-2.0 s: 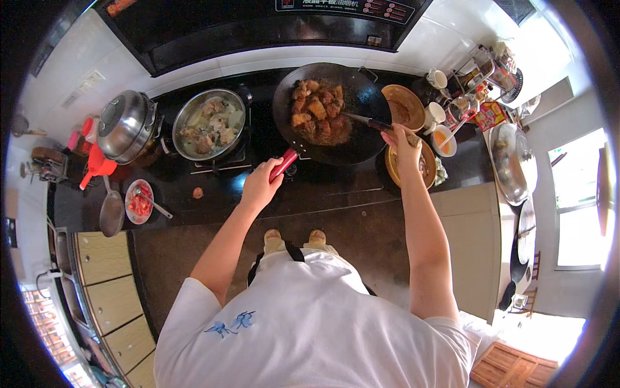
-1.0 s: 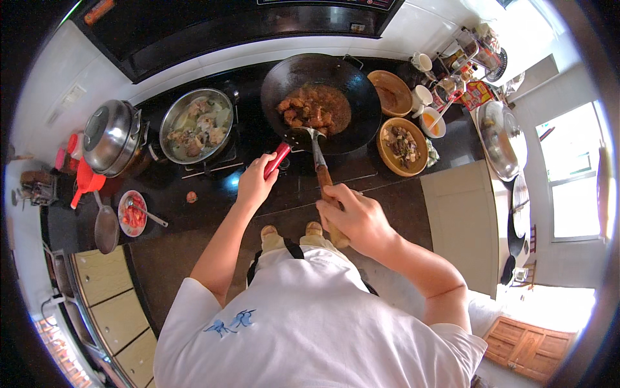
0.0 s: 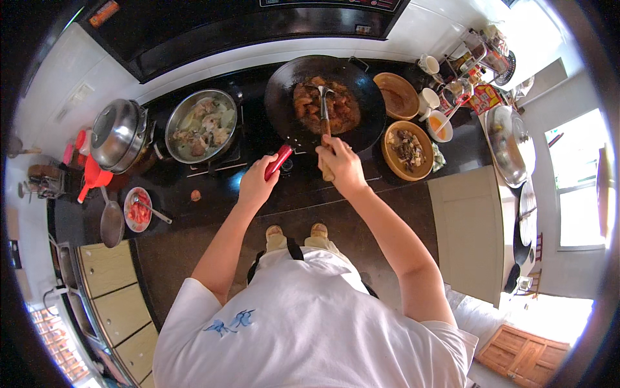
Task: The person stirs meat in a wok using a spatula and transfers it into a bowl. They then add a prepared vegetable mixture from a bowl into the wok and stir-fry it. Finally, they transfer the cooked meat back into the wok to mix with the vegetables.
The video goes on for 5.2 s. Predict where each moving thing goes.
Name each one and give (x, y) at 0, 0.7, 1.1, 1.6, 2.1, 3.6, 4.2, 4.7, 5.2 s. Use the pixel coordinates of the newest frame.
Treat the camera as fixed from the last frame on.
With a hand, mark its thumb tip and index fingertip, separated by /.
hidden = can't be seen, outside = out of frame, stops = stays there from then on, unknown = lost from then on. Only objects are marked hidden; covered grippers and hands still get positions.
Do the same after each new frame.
metal spatula with wooden handle: (325, 126) (332, 159) (333, 140) (325, 148) stops
left hand: (277, 172)/(274, 158) (278, 172)/(275, 157) (277, 172)/(275, 158) (298, 167)/(296, 155) (326, 254)/(343, 265) outside outside outside outside
right hand: (327, 160)/(320, 148) (335, 201)/(328, 187) (334, 181)/(328, 169) (332, 188)/(334, 157) (337, 306)/(334, 303) outside outside outside outside

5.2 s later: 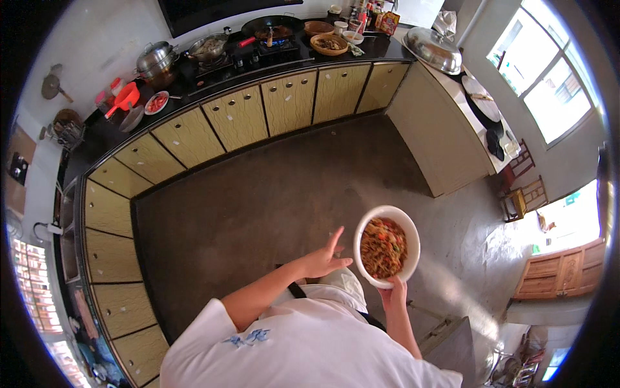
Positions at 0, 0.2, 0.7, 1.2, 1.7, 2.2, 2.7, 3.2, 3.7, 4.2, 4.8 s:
metal spatula with wooden handle: (270, 38) (270, 38) (270, 38) (270, 38) (270, 38) (270, 38) (270, 38) (268, 37) (295, 2) (302, 14) (274, 20)
white bowl of shredded vegetable mixture: (387, 246) (344, 184) (318, 86) (367, 53) (381, 51) (380, 49) stops
left hand: (350, 260)/(340, 228) (325, 209)/(306, 187) (304, 111)/(292, 102) (352, 61)/(348, 59) (374, 57)/(363, 59) (375, 54)/(361, 58) (346, 37)/(342, 37) (276, 38)/(275, 32) (255, 41)/(253, 35) (247, 55)/(242, 54) (250, 53)/(245, 54)
right hand: (390, 278)/(392, 268) (364, 220)/(365, 213) (334, 113)/(337, 108) (375, 75)/(378, 74) (389, 69)/(389, 70) (388, 65)/(388, 66) (387, 59)/(386, 64) (274, 54)/(264, 49) outside (307, 4)/(309, 6) (282, 28)/(279, 24)

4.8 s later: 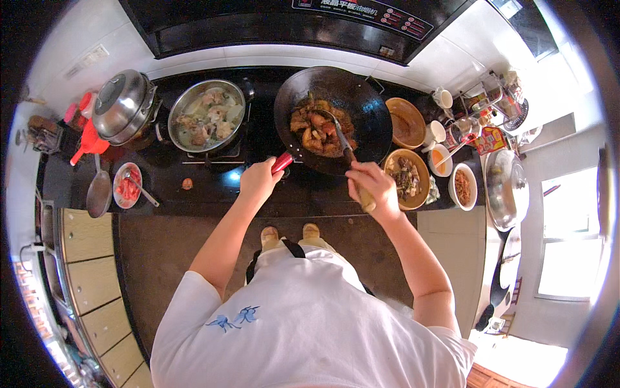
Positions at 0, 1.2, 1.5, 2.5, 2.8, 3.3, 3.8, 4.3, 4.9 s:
metal spatula with wooden handle: (349, 155) (363, 146) (410, 133) (350, 175) (368, 185) (362, 157) (394, 139) (351, 158) (325, 184)
braised meat chunks: (321, 128) (333, 117) (337, 123) (332, 134) (331, 138) (335, 121) (331, 123) (328, 124) (334, 128)
right hand: (356, 182)/(354, 173) (367, 169)/(367, 161) (422, 127)/(425, 125) (359, 215)/(353, 206) (385, 232)/(377, 221) (371, 183)/(368, 175) (416, 134)/(416, 136) (348, 192)/(346, 180) (321, 226)/(319, 216)

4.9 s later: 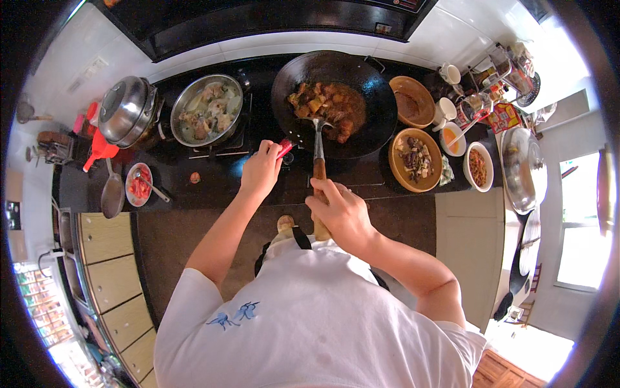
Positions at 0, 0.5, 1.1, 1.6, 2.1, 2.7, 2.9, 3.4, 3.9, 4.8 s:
metal spatula with wooden handle: (319, 167) (329, 138) (326, 151) (333, 144) (330, 152) (352, 151) (340, 163) (358, 146) (374, 153) (347, 128)
left hand: (279, 160)/(277, 150) (278, 160)/(275, 150) (280, 159)/(276, 149) (280, 159)/(277, 150) (300, 182)/(300, 173) (295, 164)/(282, 155) (296, 165)/(284, 156) (295, 169)/(283, 154) (276, 152)/(273, 135) (282, 158)/(281, 142)
right hand: (320, 211)/(316, 201) (324, 182)/(317, 167) (324, 201)/(317, 188) (331, 191)/(322, 176) (321, 191)/(315, 174) (351, 199)/(353, 193) (343, 216)/(340, 202) (363, 186)/(360, 181) (382, 193)/(381, 185) (350, 156)/(348, 151)

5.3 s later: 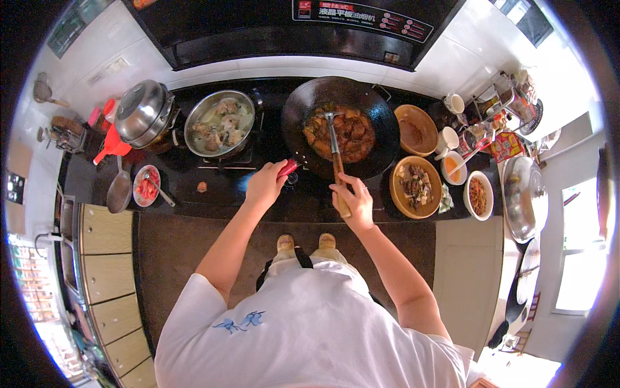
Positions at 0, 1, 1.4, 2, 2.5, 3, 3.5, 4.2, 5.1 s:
metal spatula with wooden handle: (337, 158) (334, 166) (334, 166) (334, 166) (334, 166) (343, 160) (419, 126) (370, 144) (396, 147)
brown ceramic serving bowl: (416, 130) (408, 132) (412, 129) (436, 152) (318, 164) (269, 154) (274, 154) (272, 150) (277, 129)
left hand: (284, 176)/(285, 161) (284, 192)/(283, 184) (290, 181)/(279, 180) (297, 193)/(291, 185) (294, 195)/(289, 172) (240, 192)/(240, 176) (247, 187)/(244, 168) (245, 179)/(240, 161) (256, 142)/(247, 126)
right hand: (337, 193)/(335, 186) (421, 149)/(417, 148) (428, 142)/(427, 137) (460, 182)/(458, 182) (365, 187)/(365, 181) (349, 201)/(340, 191) (437, 115)/(436, 117) (400, 150)/(392, 148) (434, 160)/(426, 158)

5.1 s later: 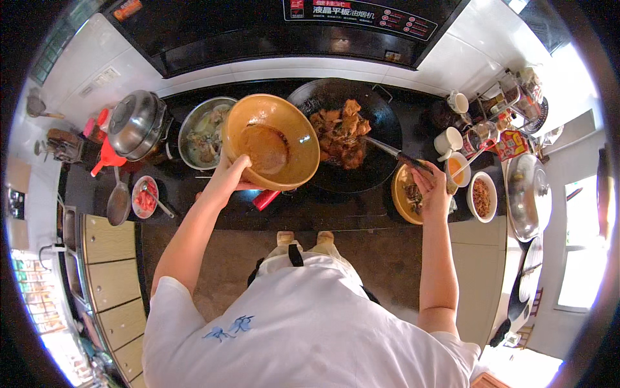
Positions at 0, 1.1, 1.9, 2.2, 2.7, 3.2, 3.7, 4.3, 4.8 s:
metal spatula with wooden handle: (397, 154) (380, 167) (425, 149) (391, 150) (377, 159) (398, 158) (403, 138) (379, 156) (337, 183)
brown ceramic serving bowl: (271, 142) (307, 128) (277, 147) (268, 154) (265, 154) (268, 143) (304, 130) (313, 133) (307, 139)
braised meat chunks: (340, 131) (306, 135) (277, 149) (271, 158) (267, 159) (269, 147) (313, 125) (310, 139) (303, 144)
left hand: (249, 157)/(239, 139) (285, 148)/(277, 137) (254, 170)/(246, 157) (244, 180)/(237, 166) (241, 179)/(231, 164) (249, 161)/(235, 146) (287, 142)/(274, 132) (288, 152)/(282, 140) (280, 157)/(277, 146)
right hand: (437, 168)/(429, 165) (410, 214)/(410, 199) (455, 127)/(453, 133) (426, 141)/(419, 144) (412, 166)/(404, 164) (439, 169)/(432, 167) (458, 151)/(449, 148) (411, 201)/(411, 187) (352, 241)/(343, 234)

